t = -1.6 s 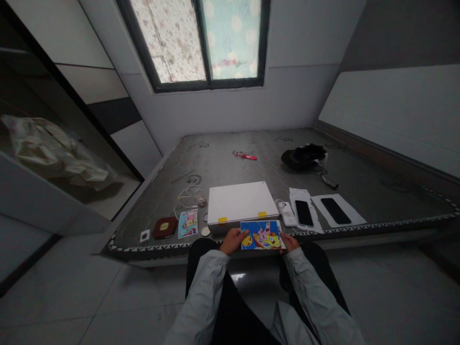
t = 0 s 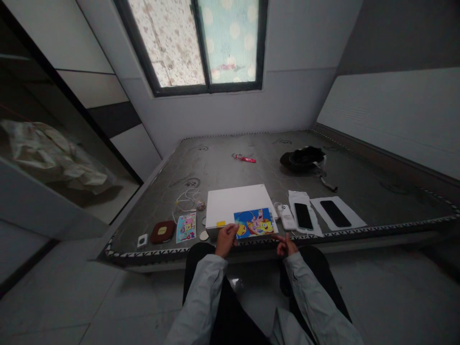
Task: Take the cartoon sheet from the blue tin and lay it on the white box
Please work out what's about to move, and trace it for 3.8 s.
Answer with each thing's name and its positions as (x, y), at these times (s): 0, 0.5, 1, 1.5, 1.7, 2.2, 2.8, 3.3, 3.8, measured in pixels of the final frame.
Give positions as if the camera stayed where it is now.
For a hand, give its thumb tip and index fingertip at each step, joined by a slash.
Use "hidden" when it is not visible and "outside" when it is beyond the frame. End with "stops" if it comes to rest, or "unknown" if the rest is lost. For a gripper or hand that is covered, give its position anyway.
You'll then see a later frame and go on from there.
blue cartoon sheet: (254, 223) (254, 222) (255, 221) (256, 221) (255, 221) (255, 220) (249, 212) (238, 190) (237, 193)
left hand: (240, 225)/(240, 229) (239, 224)/(240, 229) (239, 223)/(241, 227) (240, 223)/(242, 227) (240, 223)/(241, 227) (239, 223)/(241, 227) (234, 216)/(234, 220) (227, 192)/(226, 195) (225, 192)/(220, 192)
right hand: (286, 233)/(271, 239) (287, 232)/(271, 240) (278, 236)/(267, 247) (269, 241)/(262, 254) (268, 242)/(262, 255) (266, 242)/(260, 254) (269, 237)/(262, 251) (272, 233)/(263, 248) (271, 233)/(263, 247)

